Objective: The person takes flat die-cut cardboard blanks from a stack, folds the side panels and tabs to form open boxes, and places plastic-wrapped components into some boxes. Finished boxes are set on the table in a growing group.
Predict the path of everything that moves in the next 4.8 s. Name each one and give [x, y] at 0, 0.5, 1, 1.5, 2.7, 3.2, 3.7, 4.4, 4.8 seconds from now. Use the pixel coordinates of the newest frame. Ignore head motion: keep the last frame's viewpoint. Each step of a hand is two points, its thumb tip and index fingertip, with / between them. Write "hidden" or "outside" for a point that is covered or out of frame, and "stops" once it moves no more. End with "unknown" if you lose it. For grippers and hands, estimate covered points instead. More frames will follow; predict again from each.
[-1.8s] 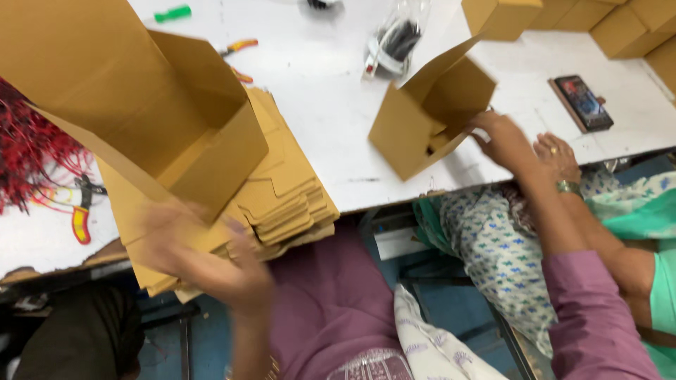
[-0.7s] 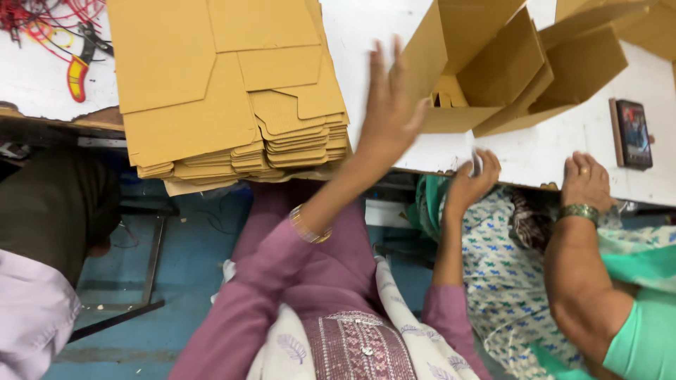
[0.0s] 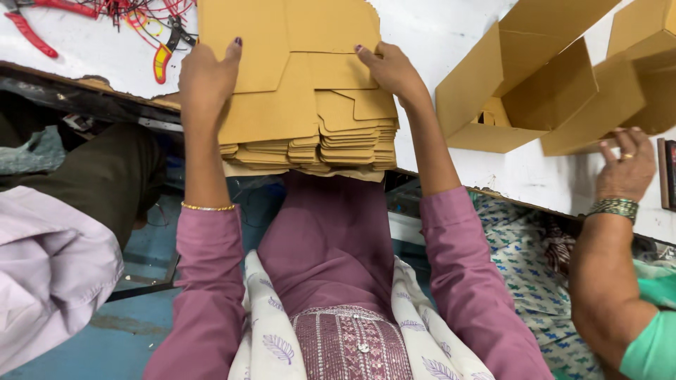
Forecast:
brown cardboard box blank: [285, 40] [373, 87] [444, 204] [448, 217] [429, 214] [427, 208] [407, 196] [402, 204] [402, 201]
left hand: [236, 47]/[220, 63] [256, 107]/[238, 69] [364, 162]/[328, 113] [358, 174]/[334, 111] [394, 210]/[391, 185] [382, 196]/[387, 182] [349, 177]/[365, 174] stops
right hand: [357, 49]/[369, 67] [492, 75]/[497, 52] [598, 293]/[580, 226] [583, 317]/[552, 254] [518, 225]/[482, 209] [434, 223]/[413, 182] [395, 205]/[383, 172] [378, 244]/[390, 171] [381, 239]/[385, 169]

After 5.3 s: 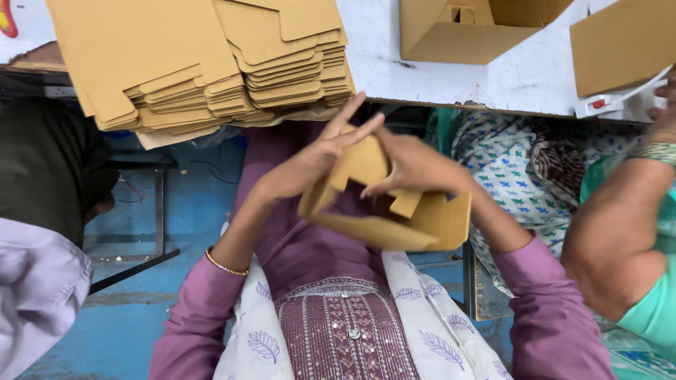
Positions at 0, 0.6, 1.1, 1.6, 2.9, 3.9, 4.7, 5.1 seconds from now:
brown cardboard box blank: [382, 192] [367, 203] [388, 178] [376, 180] [385, 179] [383, 172] [385, 169] [385, 166]
left hand: [351, 163]/[370, 110] [331, 201]/[358, 126] [356, 181]/[355, 120] [361, 184]/[362, 127] [375, 182]/[376, 120] [373, 175]/[380, 119] [375, 170]/[378, 113] [374, 167]/[377, 110]
right hand: [369, 198]/[364, 129] [353, 204]/[350, 149] [478, 177]/[427, 142] [383, 200]/[399, 153] [419, 192]/[418, 194] [390, 197]/[402, 205] [436, 185]/[433, 171] [427, 196]/[422, 178]

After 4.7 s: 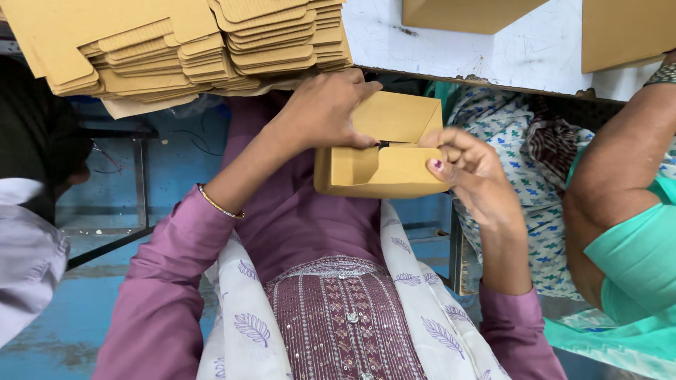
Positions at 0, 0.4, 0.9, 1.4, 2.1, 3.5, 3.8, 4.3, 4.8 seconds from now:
brown cardboard box blank: [380, 146] [381, 143] [375, 140] [385, 136] [369, 154] [409, 164] [564, 130] [498, 20] outside
left hand: [370, 146]/[374, 83] [368, 143]/[374, 81] [366, 136]/[391, 87] [373, 148]/[372, 132] [346, 160]/[312, 103] [367, 151]/[355, 97] [407, 231]/[409, 206] [413, 116]/[412, 71] [377, 137]/[384, 97]
right hand: [434, 164]/[431, 149] [424, 176]/[419, 156] [410, 145]/[403, 139] [400, 143]/[408, 131] [379, 160]/[413, 105] [516, 155]/[471, 123] [604, 240]/[621, 196] [459, 105]/[550, 76] [514, 61]/[593, 15]

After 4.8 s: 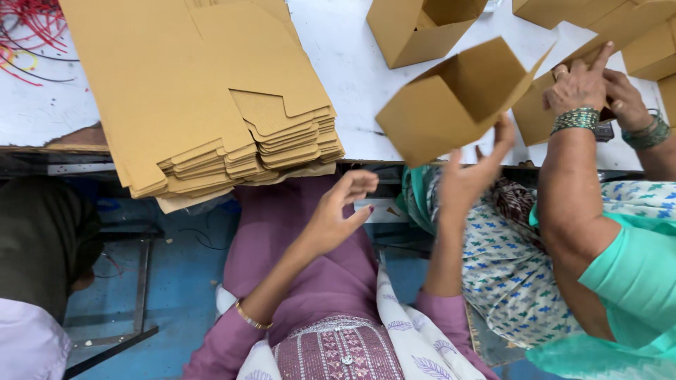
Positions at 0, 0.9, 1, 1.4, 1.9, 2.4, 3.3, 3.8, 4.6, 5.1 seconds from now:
brown cardboard box blank: [456, 103] [452, 62] [452, 62] [458, 64] [487, 80] [481, 74] [473, 76] stops
brown cardboard box blank: [192, 82] [192, 82] [192, 82] [192, 82] [192, 82] [197, 88] [201, 42] [371, 92] [545, 209] [419, 196]
left hand: [370, 209]/[371, 179] [193, 180]/[197, 169] [174, 176]/[169, 164] [159, 178]/[116, 152] [159, 182]/[126, 150] [175, 174]/[131, 144] [105, 131]/[74, 79] [100, 0]/outside [495, 251]/[497, 114] [401, 233]/[388, 154]
right hand: [460, 147]/[501, 117] [484, 107]/[494, 92] [470, 104]/[482, 80] [436, 75]/[450, 23] [541, 111]/[525, 103] [552, 74]/[541, 61] [373, 65]/[362, 44] [591, 168]/[595, 128] [649, 214]/[615, 156] [570, 105]/[538, 84]

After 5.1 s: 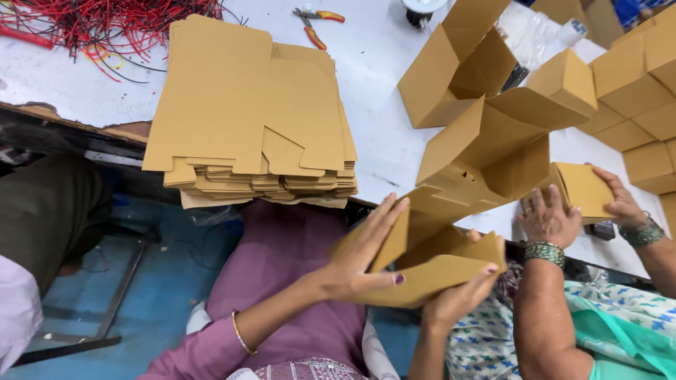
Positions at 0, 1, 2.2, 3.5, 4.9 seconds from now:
brown cardboard box blank: [423, 253] [380, 268] [347, 261] [360, 276] [360, 271]
left hand: [402, 279]/[401, 203] [369, 239]/[360, 209] [316, 222]/[336, 200] [343, 266]/[348, 243] [338, 263]/[357, 233]
right hand: [578, 198]/[549, 174] [415, 235]/[412, 237] [344, 252]/[350, 217] [352, 270]/[343, 225] [402, 276]/[387, 251]

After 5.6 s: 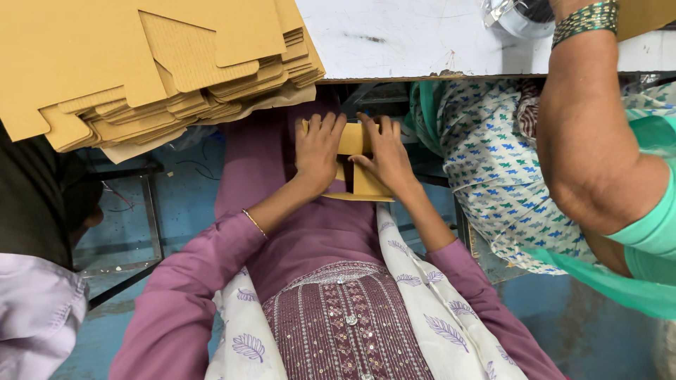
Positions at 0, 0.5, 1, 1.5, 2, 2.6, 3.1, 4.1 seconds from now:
left hand: [332, 153]/[341, 115] [335, 151]/[346, 107] [337, 162]/[339, 110] [342, 148]/[341, 103] [343, 154]/[343, 107] [327, 154]/[330, 149] [327, 170]/[318, 167] [331, 176]/[323, 135]
right hand: [351, 162]/[361, 111] [359, 160]/[359, 110] [355, 163]/[354, 111] [378, 163]/[368, 163] [358, 158]/[362, 160] [362, 157]/[354, 152] [354, 156]/[361, 145] [368, 145]/[386, 115]

